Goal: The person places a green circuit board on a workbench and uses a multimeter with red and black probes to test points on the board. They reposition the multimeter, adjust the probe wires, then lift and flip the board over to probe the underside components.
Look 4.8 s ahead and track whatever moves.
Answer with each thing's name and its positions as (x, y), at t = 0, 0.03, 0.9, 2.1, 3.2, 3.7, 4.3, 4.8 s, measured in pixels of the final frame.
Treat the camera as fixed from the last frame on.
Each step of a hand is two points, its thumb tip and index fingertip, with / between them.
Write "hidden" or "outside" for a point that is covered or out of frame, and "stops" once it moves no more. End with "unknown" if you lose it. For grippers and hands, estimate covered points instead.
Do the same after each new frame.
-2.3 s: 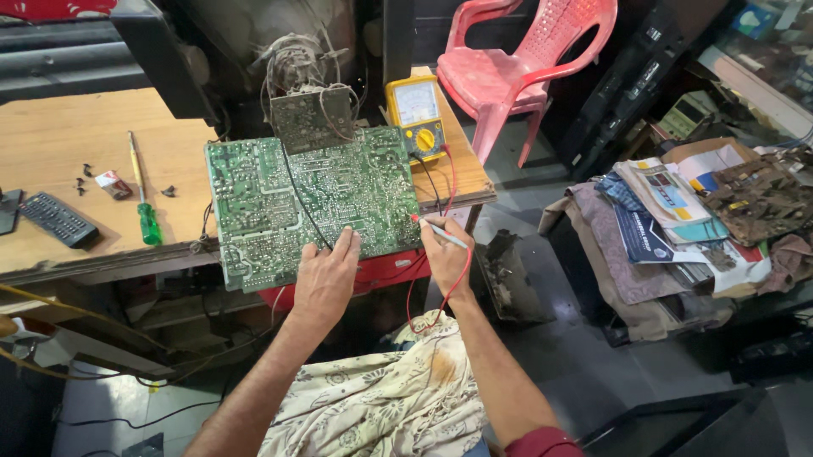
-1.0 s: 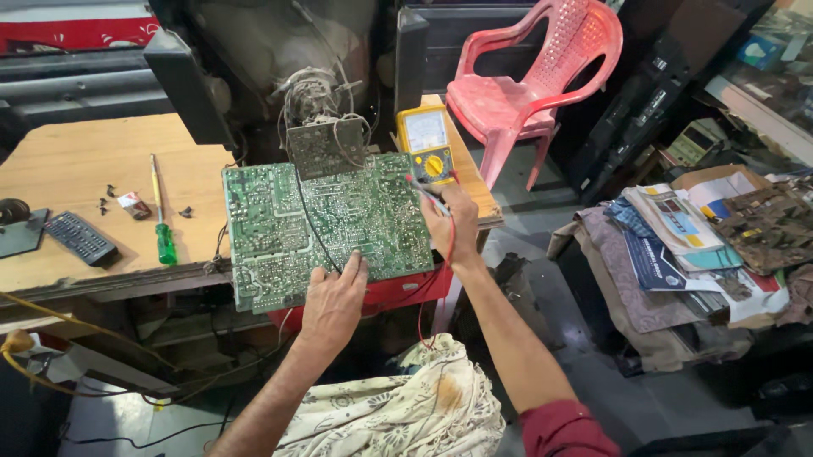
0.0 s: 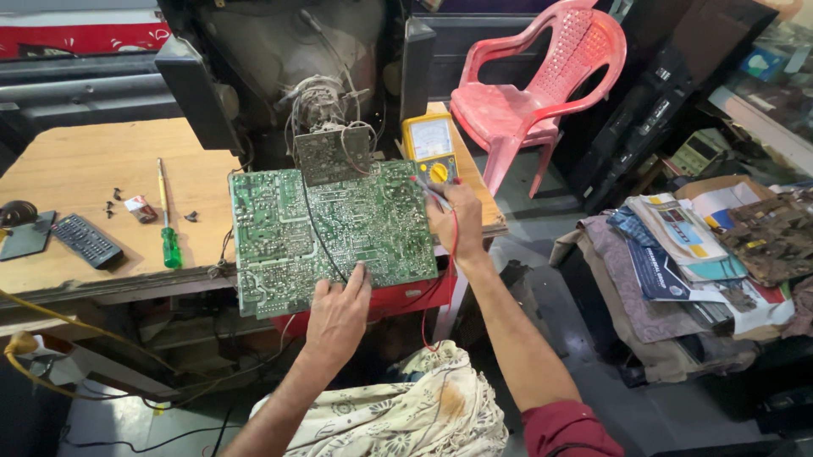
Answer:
left hand: (357, 302)/(364, 271) (357, 303)/(364, 271) (370, 314)/(362, 289) (371, 270)/(370, 229) (380, 299)/(375, 263) (395, 332)/(385, 296) (393, 341)/(384, 310) (393, 345)/(385, 315)
right hand: (428, 197)/(432, 185) (427, 197)/(430, 186) (418, 197)/(419, 187) stops

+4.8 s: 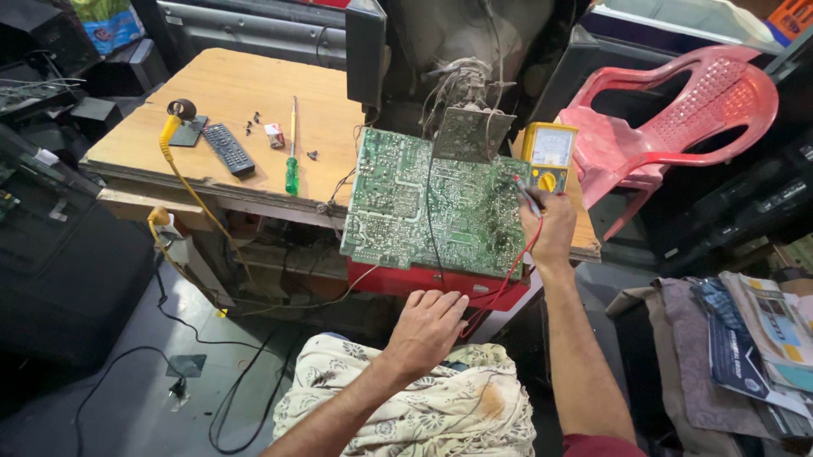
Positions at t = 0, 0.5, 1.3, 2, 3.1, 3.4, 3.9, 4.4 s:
red multimeter probe: (527, 197) (529, 195) (535, 206) (498, 191) (569, 132) (568, 171) (487, 211) (482, 193)
left hand: (463, 328)/(464, 298) (464, 335)/(465, 309) (438, 364)/(440, 345) (400, 379)/(401, 366) (402, 377)/(404, 361) (403, 380)/(404, 364) (398, 378)/(398, 367) (362, 343)/(352, 350)
right hand: (521, 199)/(529, 189) (522, 199)/(528, 190) (529, 206)/(534, 194) (491, 193)/(496, 180) (567, 122)/(559, 130) (564, 160)/(558, 163) (482, 211)/(490, 197) (474, 194)/(482, 179)

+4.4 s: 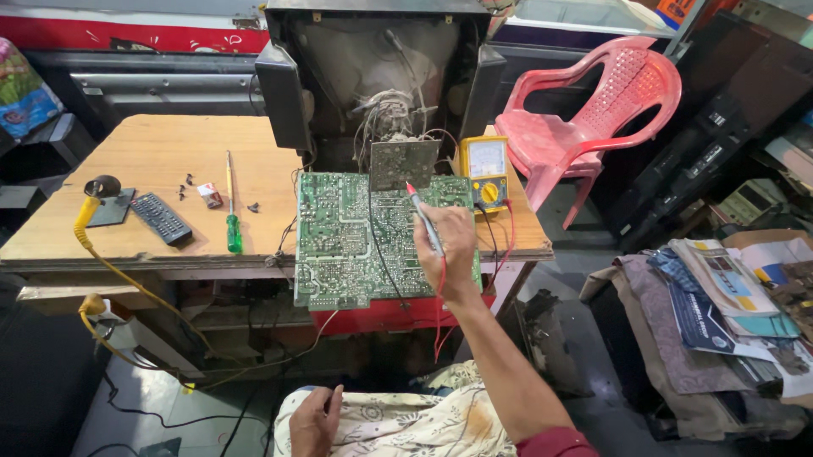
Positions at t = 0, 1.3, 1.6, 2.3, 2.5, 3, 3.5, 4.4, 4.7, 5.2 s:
left hand: (341, 389)/(332, 400) (343, 393)/(335, 400) (344, 392)/(336, 399) (390, 294)/(387, 270) (405, 255)/(409, 224) (347, 186)/(360, 150) (364, 182)/(370, 139) (370, 195)/(370, 138) stops

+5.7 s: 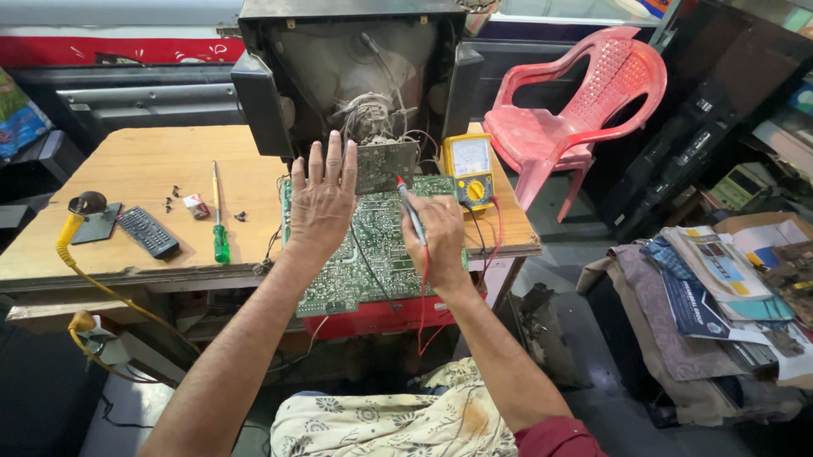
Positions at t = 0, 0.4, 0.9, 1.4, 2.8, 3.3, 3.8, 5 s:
red multimeter probe: (412, 212) (409, 210) (408, 213) (408, 212) (402, 203) (400, 204) (399, 204) (403, 230)
left hand: (350, 196)/(348, 142) (351, 196)/(349, 142) (356, 197)/(350, 143) (355, 197)/(349, 142) (352, 195)/(348, 142) (349, 193)/(349, 141) (346, 191)/(349, 141) (316, 262)/(301, 230)
right hand: (404, 214)/(407, 196) (401, 212)/(404, 195) (398, 214)/(402, 194) (398, 214)/(403, 193) (392, 204)/(394, 183) (392, 206)/(393, 186) (392, 209)/(392, 187) (396, 234)/(394, 213)

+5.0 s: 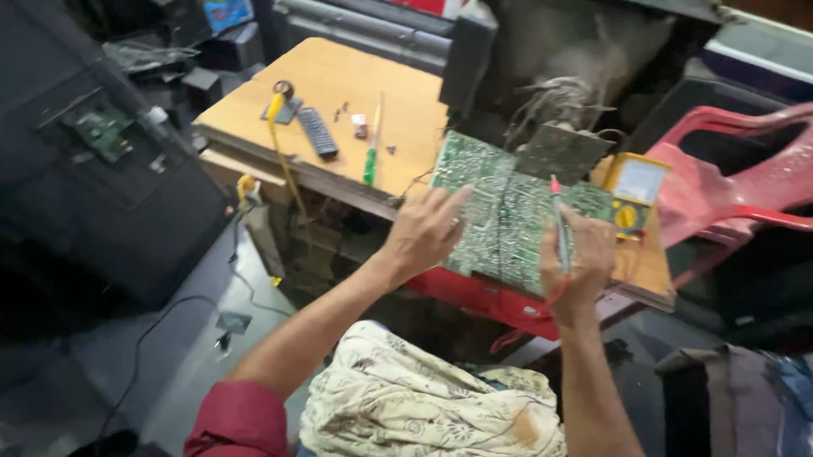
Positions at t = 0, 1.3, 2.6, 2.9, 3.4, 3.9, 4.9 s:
red multimeter probe: (560, 226) (426, 289) (523, 251) (528, 261) (508, 265) (500, 256) (694, 180)
black probe wire: (499, 222) (499, 222) (499, 222) (499, 222) (500, 223) (500, 220) (679, 148)
left hand: (460, 220)/(462, 186) (240, 211)/(241, 194) (448, 416)/(454, 414) (404, 340)/(409, 331) (394, 269)/(394, 267) (401, 265)/(401, 263) (394, 276)/(394, 274)
right hand: (549, 227)/(560, 206) (416, 292)/(415, 273) (509, 235)/(516, 234) (514, 244)/(521, 243) (495, 249)/(508, 245) (490, 241)/(504, 239) (686, 175)/(697, 169)

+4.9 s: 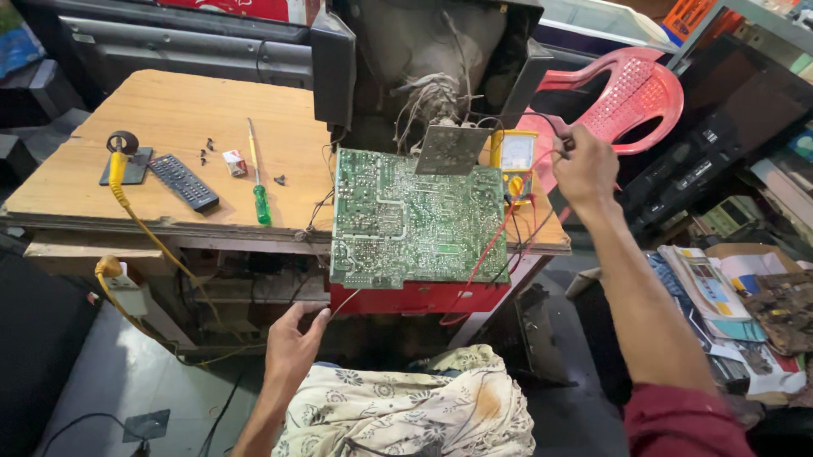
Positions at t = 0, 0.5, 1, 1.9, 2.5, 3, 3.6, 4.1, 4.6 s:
green circuit board: (419, 220) (419, 220) (420, 222) (417, 221) (416, 246) (397, 282) (393, 293) (427, 278) (445, 281)
red multimeter probe: (560, 143) (517, 172) hidden hidden hidden hidden hidden hidden hidden
black probe wire: (541, 118) (493, 155) (492, 159) (492, 159) (492, 159) hidden hidden hidden hidden
left hand: (326, 311)/(324, 308) (321, 230)/(318, 228) (323, 164)/(322, 165) (332, 179)/(332, 178) (327, 213)/(325, 202) (327, 253)/(324, 241) (339, 289)/(342, 268) (357, 326)/(365, 301) (343, 346)/(345, 331)
right hand: (553, 140)/(559, 134) (509, 174)/(520, 167) (498, 207)/(497, 203) (500, 205)/(499, 205) (507, 225)/(502, 222) (492, 256)/(488, 252) (482, 279)/(468, 275) (524, 253)/(513, 248) (551, 245)/(537, 238)

